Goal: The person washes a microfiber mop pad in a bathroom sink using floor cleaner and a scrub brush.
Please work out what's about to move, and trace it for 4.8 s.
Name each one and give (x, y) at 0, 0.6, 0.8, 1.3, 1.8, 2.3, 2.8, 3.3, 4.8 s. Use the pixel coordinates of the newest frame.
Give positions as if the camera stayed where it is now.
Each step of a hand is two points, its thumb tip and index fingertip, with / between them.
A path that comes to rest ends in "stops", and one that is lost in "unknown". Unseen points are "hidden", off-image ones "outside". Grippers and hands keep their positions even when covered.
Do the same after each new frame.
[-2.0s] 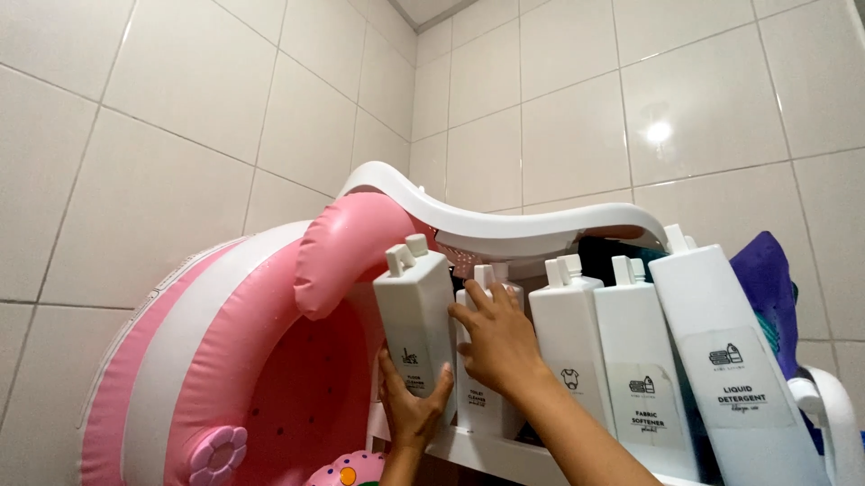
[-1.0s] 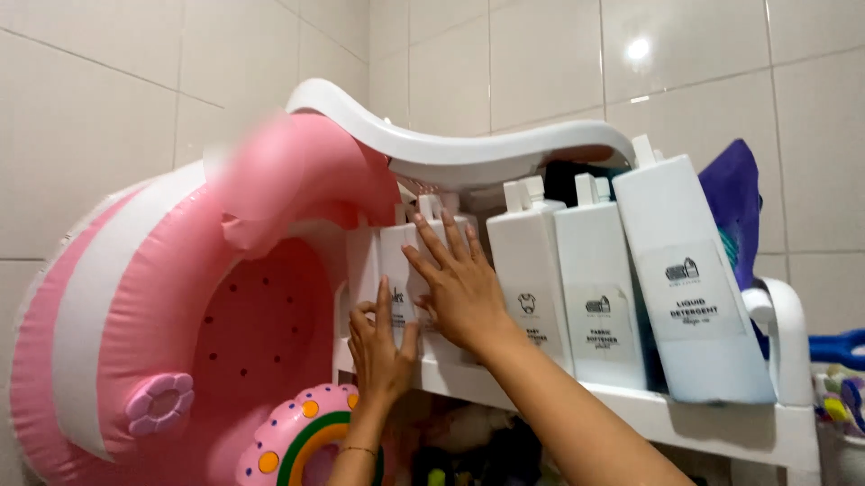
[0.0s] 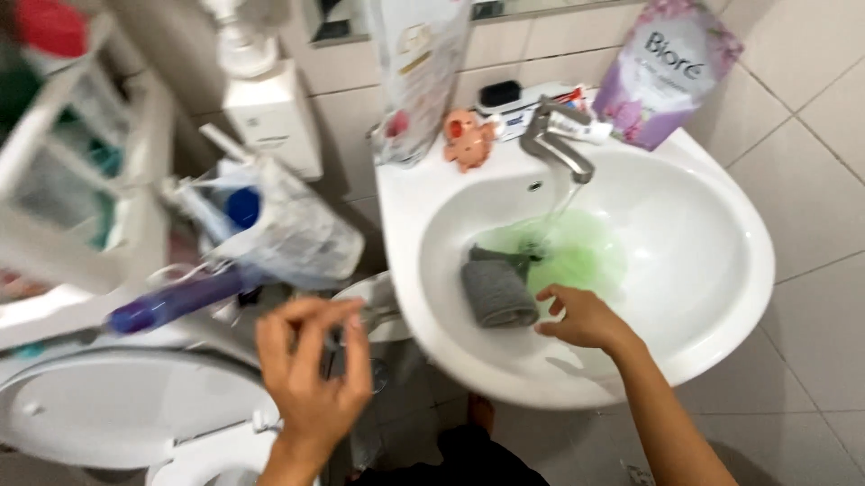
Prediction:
gray microfiber mop pad: (499, 286) (569, 214) (585, 215) (572, 244) (573, 250) (586, 229) (572, 243) (538, 246) (538, 251)
left hand: (350, 314)/(351, 299) (522, 305)/(492, 239) (543, 273)/(504, 229) (536, 278)/(520, 249) (515, 273)/(515, 267) (532, 259)/(535, 247) (540, 247)/(535, 247) (489, 294)/(465, 277) (470, 291)/(453, 280)
right hand: (531, 326)/(536, 299) (580, 229)/(562, 215) (588, 250)/(572, 236) (579, 244)/(549, 219) (573, 271)/(534, 245) (583, 284)/(544, 246) (569, 249)/(566, 231) (570, 258)/(578, 249) (578, 257)/(584, 236)

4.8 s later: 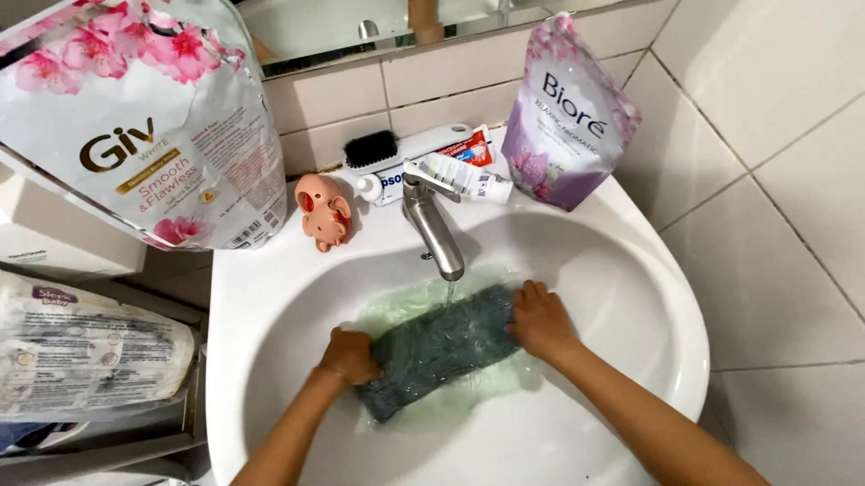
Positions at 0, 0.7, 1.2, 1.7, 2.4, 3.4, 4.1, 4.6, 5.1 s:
gray microfiber mop pad: (439, 348) (482, 307) (517, 335) (418, 342) (502, 304) (422, 341) (502, 343) (473, 322) (472, 327)
left hand: (378, 376)/(362, 359) (413, 328)/(402, 319) (458, 354)/(448, 340) (367, 326)/(360, 302) (421, 336)/(418, 338) (352, 301)/(340, 302) (418, 364)/(409, 373) (390, 374)/(385, 343) (395, 390)/(393, 380)
right hand: (510, 330)/(519, 301) (555, 275)/(585, 259) (577, 294)/(571, 270) (489, 343)/(493, 314) (554, 255)/(575, 238) (494, 337)/(512, 324) (578, 290)/(587, 276) (496, 153)/(493, 140) (444, 157)/(436, 136)

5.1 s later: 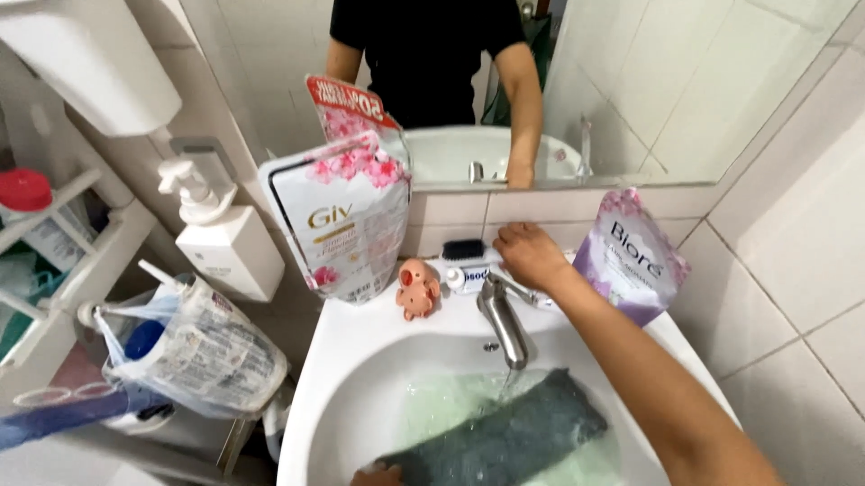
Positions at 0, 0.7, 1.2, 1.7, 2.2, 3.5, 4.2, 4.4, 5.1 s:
gray microfiber mop pad: (497, 439) (449, 483) (450, 477) (461, 459) (456, 466) (445, 469) (436, 483) (437, 477) outside
gray scrub brush with black bristles: (484, 251) (506, 406) (443, 472) outside (435, 476) outside outside outside outside
left hand: (408, 484)/(408, 474) outside outside outside outside outside outside outside outside
right hand: (503, 268)/(499, 250) (521, 421)/(524, 376) outside/(434, 456) outside outside/(422, 463) outside outside outside outside

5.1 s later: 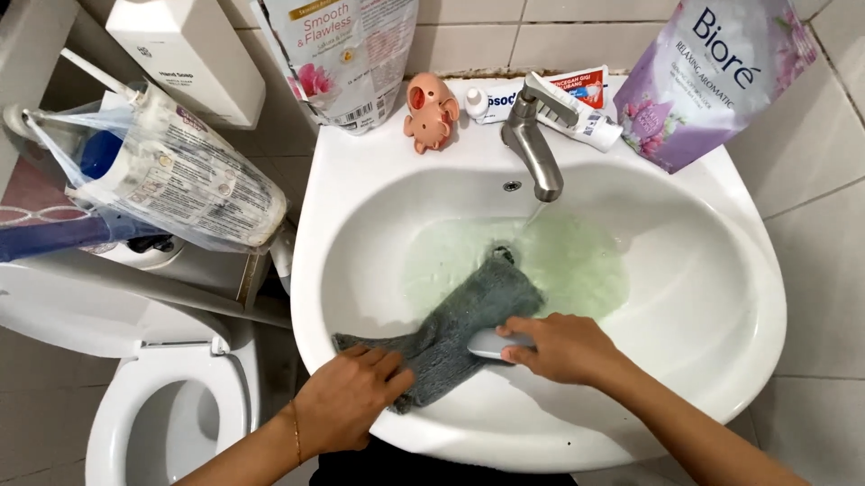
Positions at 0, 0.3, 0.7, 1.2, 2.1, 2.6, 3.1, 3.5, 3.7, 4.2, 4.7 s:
gray microfiber mop pad: (451, 331) (434, 322) (429, 331) (426, 330) (413, 334) (415, 335) (412, 336) (411, 342) (412, 352) (421, 357) (431, 358)
gray scrub brush with black bristles: (506, 346) (453, 342) (436, 311) (423, 327) (442, 330) (463, 335) (478, 317) (474, 341) (453, 338) (449, 334) (480, 298)
left hand: (362, 425)/(389, 387) (368, 428)/(394, 393) (368, 425)/(392, 390) (375, 427)/(395, 395) (369, 428)/(388, 393) (376, 423)/(393, 396) (369, 436)/(389, 398) (368, 436)/(386, 389) (370, 434)/(387, 390) (379, 445)/(391, 398) (382, 446)/(394, 403)
right hand: (502, 352)/(505, 333) (455, 350)/(456, 328) (436, 331)/(431, 305) (426, 344)/(423, 317) (449, 350)/(447, 324) (460, 347)/(457, 323) (474, 333)/(473, 309) (474, 353)/(475, 332) (454, 355)/(456, 331) (452, 346)/(448, 314) (471, 323)/(475, 302)

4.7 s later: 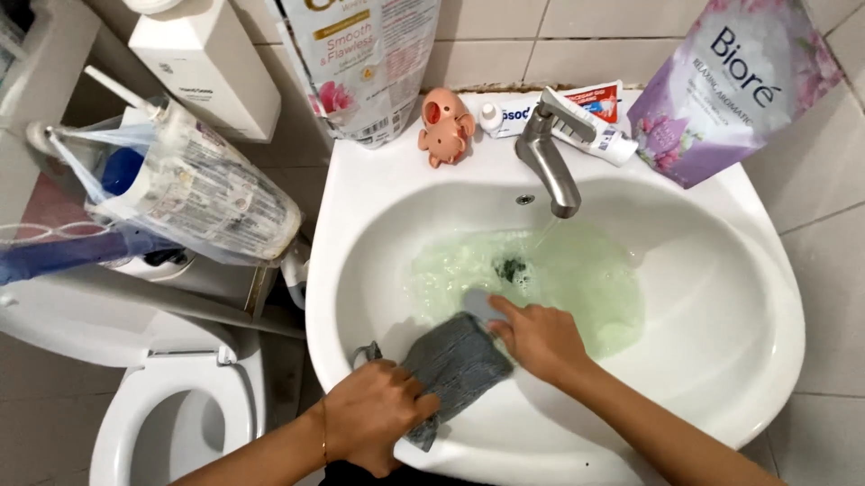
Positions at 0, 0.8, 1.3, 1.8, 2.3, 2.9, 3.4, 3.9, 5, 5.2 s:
gray microfiber mop pad: (443, 371) (435, 364) (436, 364) (445, 366) (449, 358) (505, 277) (504, 267) (509, 276) (490, 305) (489, 294)
gray scrub brush with black bristles: (491, 311) (489, 370) (451, 346) (486, 308) (525, 290) (656, 267) (534, 65) (529, 93) (545, 100) (545, 100)
left hand: (394, 460)/(406, 416) (400, 458)/(414, 413) (401, 460)/(414, 412) (396, 458)/(410, 413) (401, 442)/(421, 402) (490, 325)/(479, 290) (480, 290)/(474, 282) (497, 282)/(492, 254) (492, 294)/(464, 303) (480, 327)/(464, 302)
right hand: (482, 336)/(485, 314) (498, 381)/(495, 356) (459, 364)/(453, 336) (492, 321)/(495, 301) (527, 299)/(532, 278) (675, 300)/(678, 264) (558, 81)/(555, 48) (557, 97)/(566, 95) (505, 315)/(519, 297) (520, 278)/(521, 266)

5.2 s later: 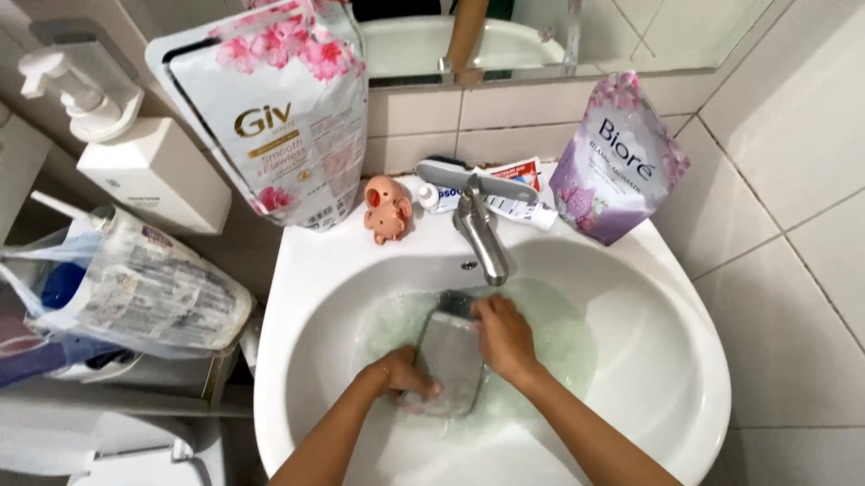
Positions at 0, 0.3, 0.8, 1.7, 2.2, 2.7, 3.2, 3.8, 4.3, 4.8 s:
gray microfiber mop pad: (450, 356) (452, 340) (450, 356) (473, 366) (464, 363) (448, 354) (448, 381) (479, 309) (445, 359) (446, 353)
left hand: (444, 392)/(428, 366) (432, 363)/(427, 375) (418, 329)/(418, 335) (446, 351)/(439, 333) (431, 310)/(428, 328) (415, 299)/(454, 282) (477, 335)/(456, 345) (415, 293)/(413, 300) (403, 306)/(400, 311) (416, 349)/(408, 328)
right hand: (476, 338)/(476, 326) (441, 419)/(444, 374) (476, 376)/(473, 368) (479, 353)/(482, 337) (456, 372)/(465, 356) (450, 346)/(429, 349) (423, 399)/(428, 389) (474, 350)/(494, 322) (424, 411)/(421, 358) (429, 409)/(425, 385)

